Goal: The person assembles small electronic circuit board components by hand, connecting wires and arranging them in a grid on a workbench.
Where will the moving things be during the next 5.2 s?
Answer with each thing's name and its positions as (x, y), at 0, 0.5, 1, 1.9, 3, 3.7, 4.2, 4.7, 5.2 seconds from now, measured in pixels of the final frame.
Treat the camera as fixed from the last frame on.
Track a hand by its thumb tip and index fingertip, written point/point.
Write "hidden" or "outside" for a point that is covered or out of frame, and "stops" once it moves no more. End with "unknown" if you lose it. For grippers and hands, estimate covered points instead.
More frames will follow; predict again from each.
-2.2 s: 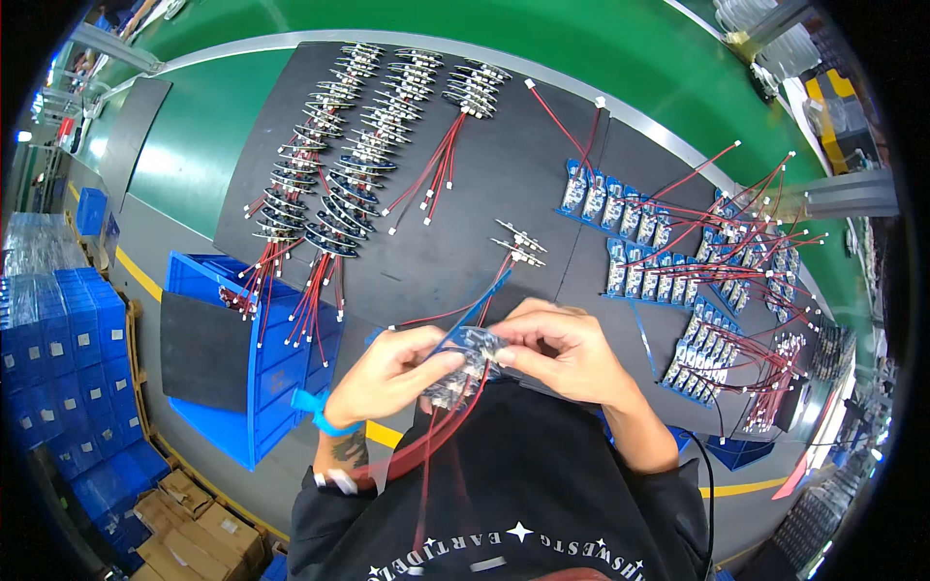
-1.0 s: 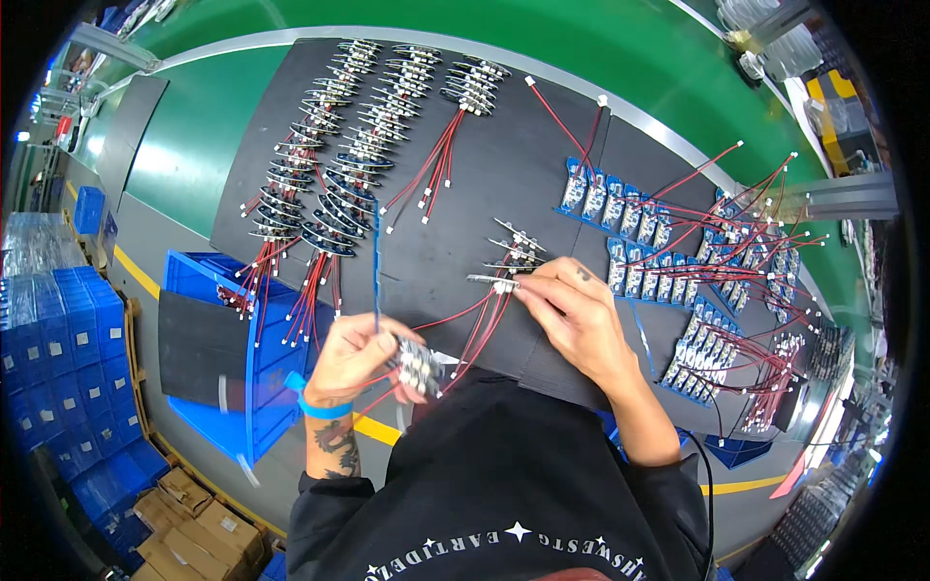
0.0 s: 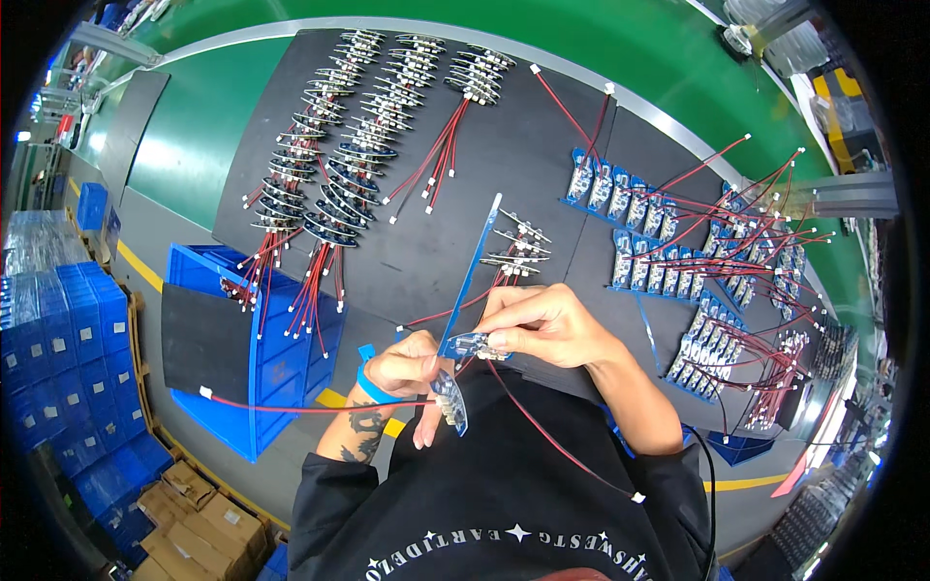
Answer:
blue circuit panel edge strip: (469, 276) (419, 245) (394, 256) (648, 333) hidden hidden hidden hidden hidden
bunch of small circuit boards with red wires: (520, 247) (520, 247) (520, 247) (520, 247) (458, 320) (453, 131) stops
blue circuit board panel with red wires: (622, 196) (622, 196) (622, 196) (622, 196) (622, 196) (622, 196) (622, 196) (626, 220) (569, 277)
left hand: (421, 366)/(434, 404) (441, 336)/(463, 356) (433, 338)/(426, 383) (554, 377)/(516, 375) (458, 356)/(450, 345) (445, 164)/(433, 158) (477, 190)/(472, 172) (566, 194)/(551, 182) (529, 235)/(543, 259)
right hand: (490, 346)/(471, 336) (509, 328)/(507, 290) (527, 328)/(520, 307) (626, 344)/(635, 345) (500, 308)/(493, 288) (495, 109)/(495, 87) (584, 206)/(579, 184) (592, 262)/(577, 249) (510, 334)/(524, 349)

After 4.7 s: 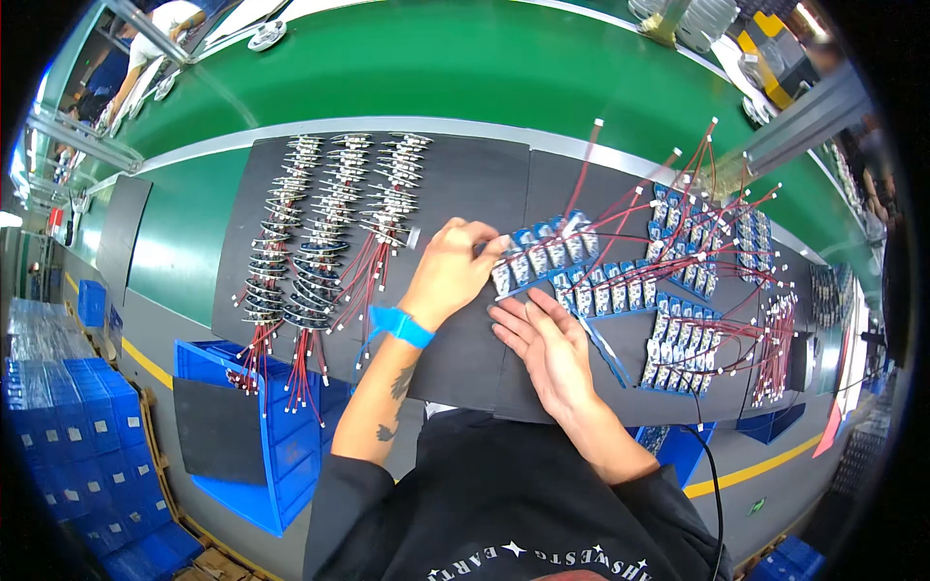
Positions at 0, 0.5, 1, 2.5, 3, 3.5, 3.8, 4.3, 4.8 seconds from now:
blue circuit board panel with red wires: (545, 254) (496, 319) (498, 325) (578, 260) (490, 373) (497, 426) (595, 364) hidden hidden
bunch of small circuit boards with red wires: hidden hidden hidden (465, 331) (460, 329) (460, 329) (460, 329) (445, 344) (439, 352)
left hand: (501, 244)/(488, 237) (467, 291)/(491, 307) (463, 299)/(490, 310) (470, 368)/(474, 349) (449, 313)/(476, 344) (468, 356)/(485, 405) (510, 374)/(485, 381) (498, 378)/(473, 378) (501, 413)/(472, 387)
right hand: (536, 299)/(525, 291) (472, 380)/(492, 391) (508, 348)/(512, 372) (568, 297)/(548, 333) (496, 404)/(519, 408) (512, 415)/(515, 434) (616, 312)/(637, 329) (506, 369)/(502, 359) (499, 373)/(497, 364)

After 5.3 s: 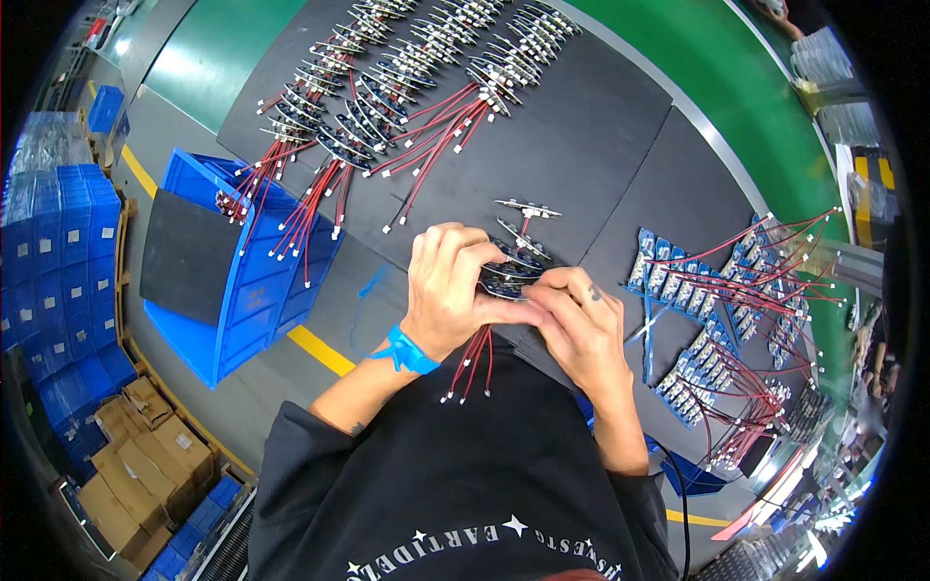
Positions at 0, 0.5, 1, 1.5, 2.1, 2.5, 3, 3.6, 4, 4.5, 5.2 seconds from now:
bunch of small circuit boards with red wires: (517, 256) (506, 259) (511, 255) (470, 269) (462, 130) (465, 125) (462, 129) stops
blue circuit board panel with red wires: (677, 277) (677, 277) (677, 277) (677, 277) (677, 277) (672, 272) (682, 271) (594, 258) (587, 241) (580, 256) (669, 249)
left hand: (535, 312)/(492, 259) (497, 332)/(474, 296) (498, 308)/(488, 292) (452, 309)/(449, 294) (444, 173)/(437, 163) (430, 169)/(424, 158) (427, 169)/(420, 159) (564, 247)/(577, 235) (538, 210)/(560, 216) (561, 243)/(582, 244) (561, 193)/(561, 238)
right hand: (533, 308)/(537, 293) (519, 312)/(522, 297) (554, 242)/(550, 214) (520, 267)/(514, 244) (624, 259)/(626, 251) (681, 282)/(696, 287) (711, 279)/(702, 263) (580, 311)/(571, 288) (562, 315)/(562, 325) (545, 336)/(539, 335) (662, 285)/(617, 313)

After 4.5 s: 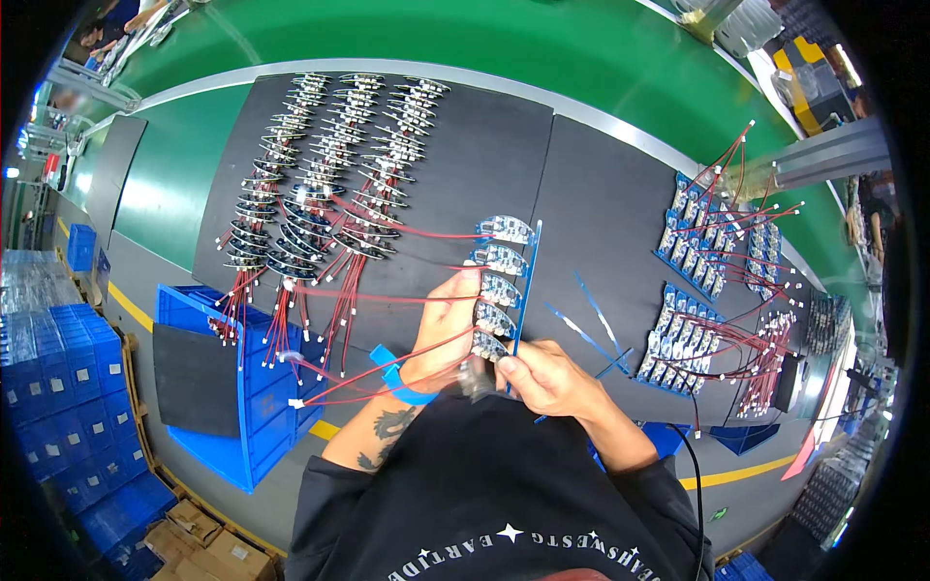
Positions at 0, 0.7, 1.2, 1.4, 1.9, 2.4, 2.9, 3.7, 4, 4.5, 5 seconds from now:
blue circuit board panel with red wires: (498, 293) (583, 253) (613, 235) (614, 240) (614, 237) (618, 241) (626, 241) stops
bunch of small circuit boards with red wires: hidden (495, 310) (494, 300) (505, 292) (484, 317) (488, 322) (486, 311) (480, 306) (486, 311) (485, 309) (474, 306)
left hand: (485, 287)/(504, 280) (473, 243)/(489, 280) (491, 288)/(470, 295) (506, 287)/(482, 288) (489, 327)/(461, 319) (501, 347)/(475, 335) (499, 330)/(475, 322) (492, 324)/(464, 311) (493, 359)/(470, 325) (472, 311)/(466, 306) (461, 339)/(450, 296)
right hand: (497, 370)/(495, 370) (595, 285)/(561, 327) (612, 257)/(580, 286) (614, 258)/(582, 287) (611, 254)/(580, 283) (619, 255)/(591, 288) (484, 388)/(499, 373) (508, 331)/(510, 306) (529, 327)/(535, 317) (530, 344)/(533, 334) (581, 288)/(603, 280)

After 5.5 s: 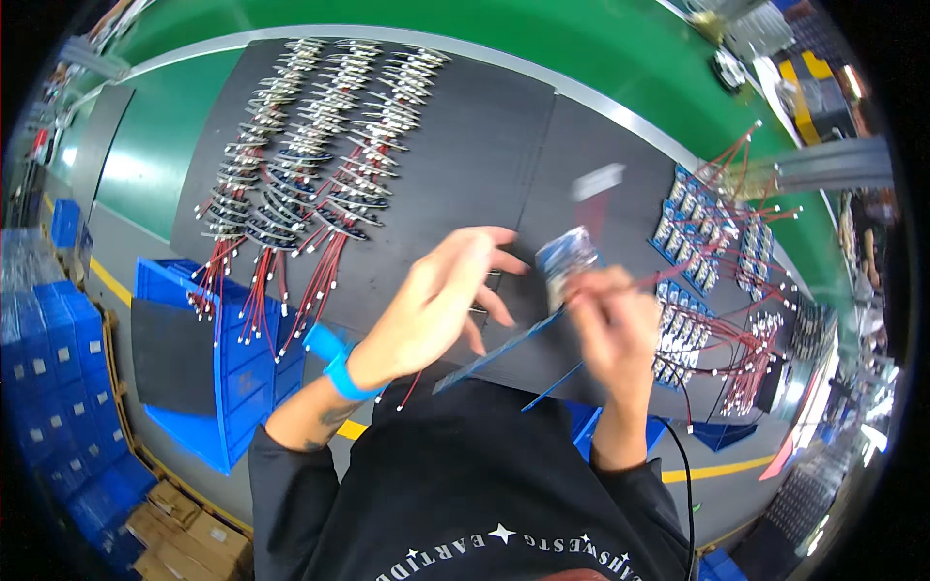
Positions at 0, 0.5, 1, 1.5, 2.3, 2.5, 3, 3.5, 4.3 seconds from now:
blue circuit board panel with red wires: (567, 269) (495, 350) (480, 384) (501, 387) hidden hidden hidden hidden hidden
bunch of small circuit boards with red wires: (484, 288) (484, 288) (484, 288) (484, 288) (484, 288) (456, 295) (431, 294) (440, 290) (327, 285)
left hand: (487, 246)/(510, 243) (473, 298)/(473, 332) (444, 315)/(457, 369) (465, 328)/(481, 394) (480, 358)/(444, 322) (473, 354)/(445, 314) (472, 330)/(434, 259) (443, 354)/(421, 321) (340, 321)/(328, 310)
right hand: (567, 301)/(573, 293) (512, 342)/(511, 354) (479, 409)/(487, 418) (517, 403)/(514, 446) (579, 281)/(597, 253) (491, 334)/(489, 316) (507, 334)/(512, 325) (469, 339)/(471, 330) (367, 265)/(354, 242)

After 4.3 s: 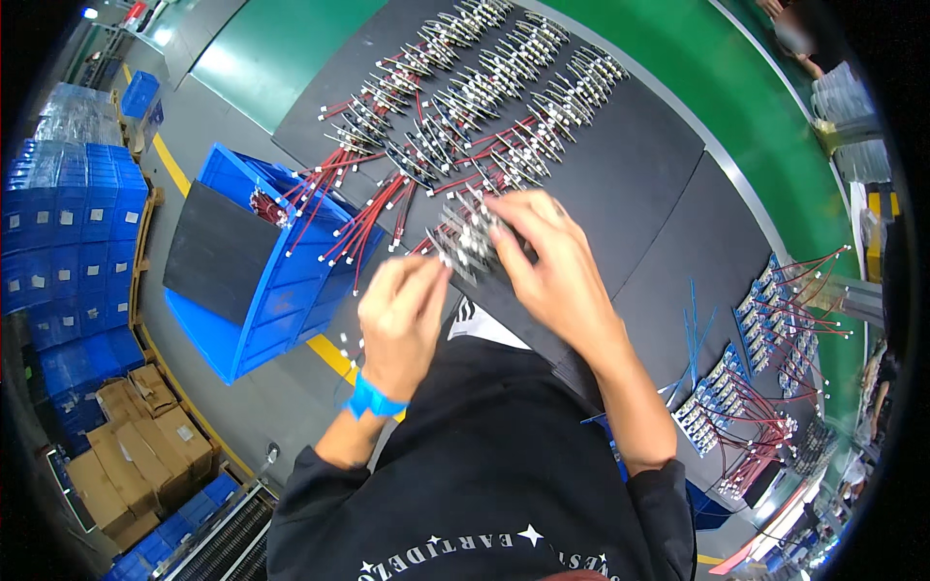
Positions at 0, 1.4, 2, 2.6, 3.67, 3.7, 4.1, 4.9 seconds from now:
bunch of small circuit boards with red wires: (468, 237) (474, 200) stops
blue circuit board panel with red wires: (721, 383) (666, 372) (632, 352) (597, 358) (566, 348) (570, 350) (533, 338) (542, 336)
blue circuit board panel with red wires: (697, 423) (685, 426) (670, 398) (725, 388) stops
small curved circuit board with red wire: hidden hidden hidden (653, 316) (644, 239) stops
small curved circuit board with red wire: hidden hidden hidden hidden (584, 326) (587, 327) (623, 275) (617, 274)
left hand: (447, 276)/(442, 261) (681, 338)/(672, 366) (644, 303)/(650, 336) (612, 316)/(618, 336) (578, 291)/(564, 318) (586, 301)/(569, 325) (535, 261)/(547, 318) (536, 278)/(550, 312)
right hand: (503, 232)/(499, 205) (624, 437)/(653, 427) (704, 383)/(681, 359) (662, 340)/(651, 319) (617, 321)/(618, 296) (604, 345)/(602, 322) (643, 291)/(645, 276) (652, 279)/(659, 269)

